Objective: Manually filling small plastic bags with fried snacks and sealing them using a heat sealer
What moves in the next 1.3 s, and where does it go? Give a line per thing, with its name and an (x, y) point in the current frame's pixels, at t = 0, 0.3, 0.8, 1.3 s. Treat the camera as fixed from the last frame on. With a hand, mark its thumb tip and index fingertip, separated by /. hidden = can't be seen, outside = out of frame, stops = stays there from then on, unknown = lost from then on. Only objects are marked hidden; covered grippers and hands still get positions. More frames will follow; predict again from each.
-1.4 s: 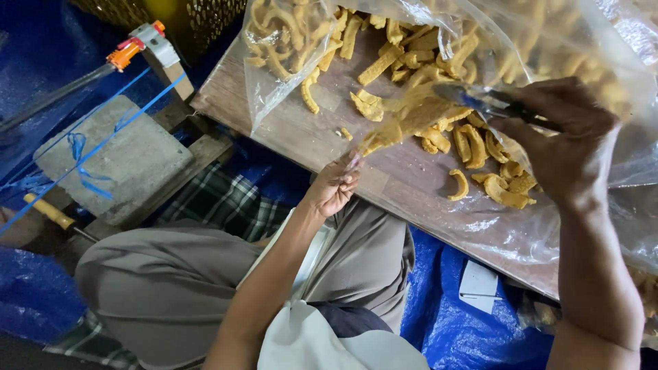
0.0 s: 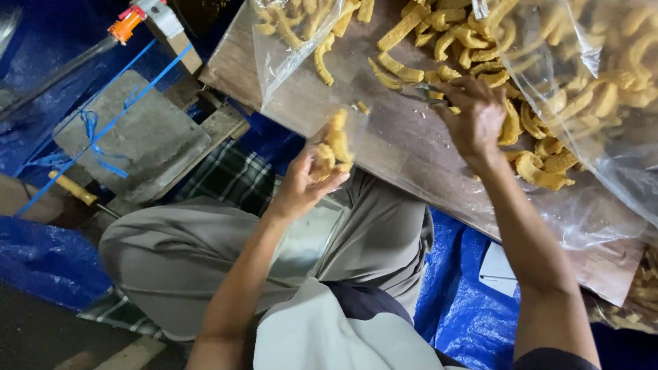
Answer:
small clear plastic bag of fried snacks: (335, 144) (366, 119) (354, 211) (380, 253)
metal tongs: (430, 95) (515, 75) (513, 143) hidden
left hand: (347, 175)/(330, 136) (379, 148)/(372, 117) (363, 229)/(359, 194) (383, 282)/(380, 253)
right hand: (435, 107)/(440, 90) (509, 93)/(522, 72) (493, 152)/(511, 136) (501, 96)/(499, 84)

